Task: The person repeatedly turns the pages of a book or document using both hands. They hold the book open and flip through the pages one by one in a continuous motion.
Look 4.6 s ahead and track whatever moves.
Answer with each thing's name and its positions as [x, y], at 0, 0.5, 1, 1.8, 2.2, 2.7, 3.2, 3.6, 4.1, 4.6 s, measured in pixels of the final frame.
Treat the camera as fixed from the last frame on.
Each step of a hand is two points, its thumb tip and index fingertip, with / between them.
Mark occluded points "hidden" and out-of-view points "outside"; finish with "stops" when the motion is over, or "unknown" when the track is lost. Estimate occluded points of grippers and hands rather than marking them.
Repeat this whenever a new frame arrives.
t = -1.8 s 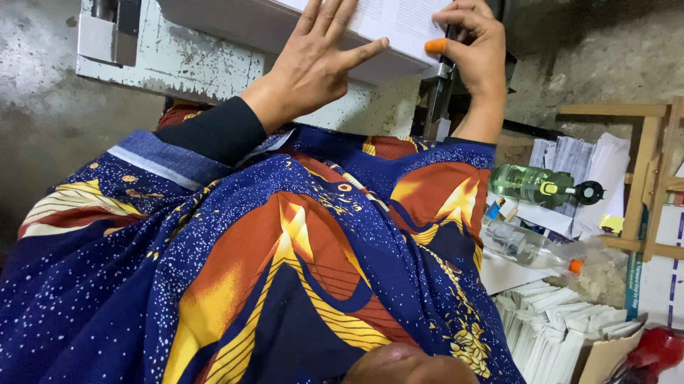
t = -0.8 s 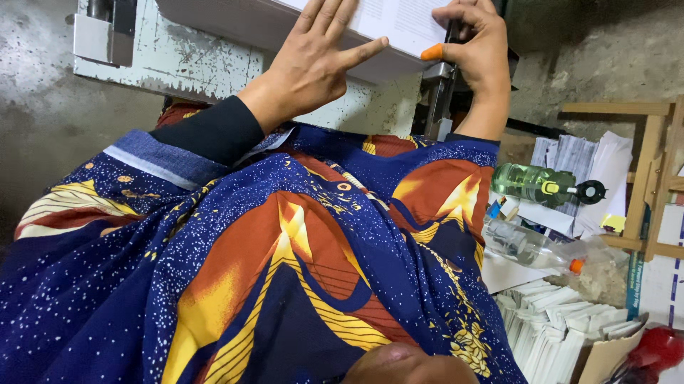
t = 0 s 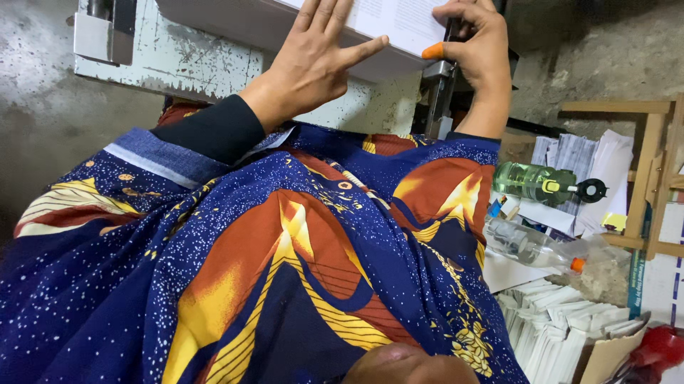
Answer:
right hand: [421, 54]/[435, 13] [427, 44]/[436, 13] [424, 31]/[433, 14] [421, 33]/[433, 20] [425, 43]/[432, 14] [429, 31]/[435, 13] [422, 46]/[433, 8] [422, 35]/[434, 17] [425, 41]/[431, 11] [424, 46]/[429, 8]

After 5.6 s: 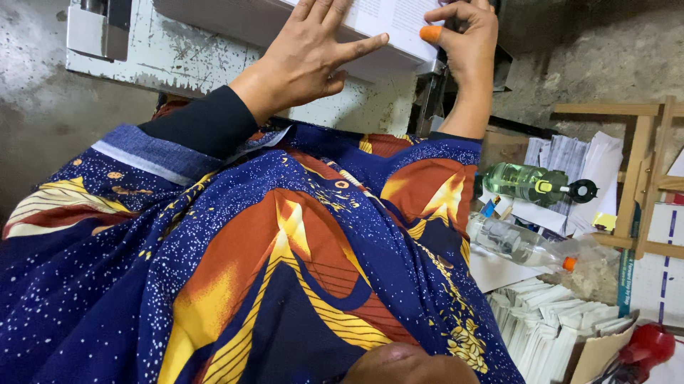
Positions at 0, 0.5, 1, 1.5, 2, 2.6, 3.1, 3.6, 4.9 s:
white printed paper sheets: [370, 15] [371, 15] [369, 13] outside outside outside outside outside outside
left hand: [339, 68]/[389, 31] [339, 67]/[387, 30] [341, 66]/[383, 26] [341, 65]/[393, 32] [346, 75]/[401, 43] [347, 74]/[398, 38] [349, 74]/[396, 42] [347, 74]/[394, 38] [346, 69]/[390, 36]
right hand: [421, 31]/[428, 16] [418, 41]/[426, 17] [423, 38]/[428, 7] [429, 49]/[470, 17] [426, 47]/[467, 26] [424, 44]/[497, 22] [406, 28]/[496, 13] [411, 40]/[495, 14] [410, 42]/[482, 10]

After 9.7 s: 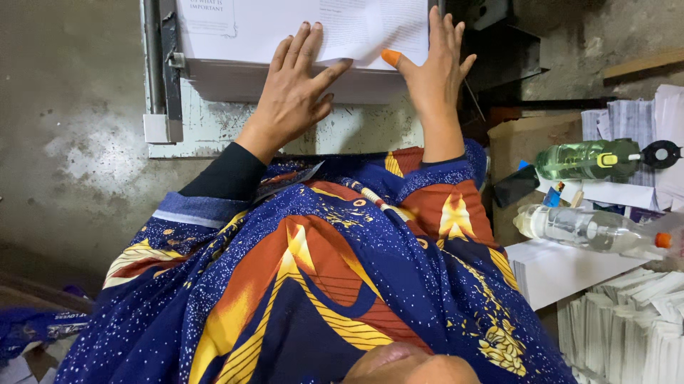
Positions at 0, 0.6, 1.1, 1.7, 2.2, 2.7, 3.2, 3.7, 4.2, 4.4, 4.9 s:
left hand: [325, 96]/[349, 59] [323, 98]/[351, 61] [323, 100]/[347, 56] [318, 93]/[341, 55] [316, 94]/[339, 52] [308, 99]/[341, 60] [309, 98]/[333, 53] [306, 92]/[338, 59] [307, 96]/[338, 59] stops
right hand: [387, 54]/[437, 10] [386, 52]/[437, 9] [385, 57]/[436, 10] [392, 53]/[433, 5] [381, 69]/[369, 28] [377, 55]/[372, 30] [381, 67]/[372, 28] [378, 45]/[377, 33] [378, 53]/[376, 30] [379, 43]/[380, 31] [386, 50]/[387, 32]

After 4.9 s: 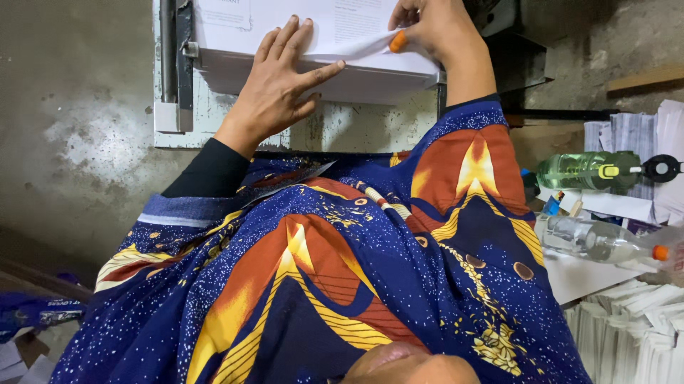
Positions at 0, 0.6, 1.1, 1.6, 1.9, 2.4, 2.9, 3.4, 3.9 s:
left hand: [313, 98]/[344, 62] [314, 94]/[339, 54] [314, 92]/[344, 58] [317, 99]/[344, 58] [315, 95]/[348, 60] [319, 98]/[347, 58] [316, 99]/[348, 59] [336, 99]/[346, 57] [333, 104]/[353, 56]
right hand: [393, 52]/[394, 34] [404, 70]/[394, 32] [398, 42]/[398, 34] [404, 71]/[398, 32] [398, 54]/[400, 34] [408, 70]/[404, 30] [405, 53]/[409, 36] [407, 43]/[402, 29] [425, 56]/[408, 27]

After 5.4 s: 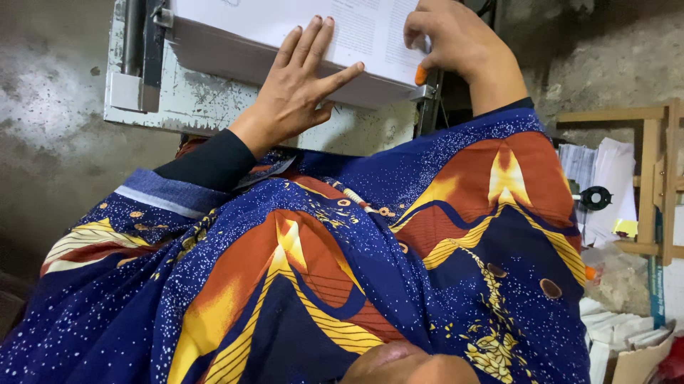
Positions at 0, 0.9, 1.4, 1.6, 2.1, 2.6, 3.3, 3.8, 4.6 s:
left hand: [322, 103]/[365, 62] [320, 100]/[363, 64] [322, 103]/[363, 63] [321, 104]/[363, 65] [319, 100]/[363, 62] [321, 101]/[361, 60] [319, 96]/[360, 59] [317, 88]/[360, 60] [316, 90]/[359, 60]

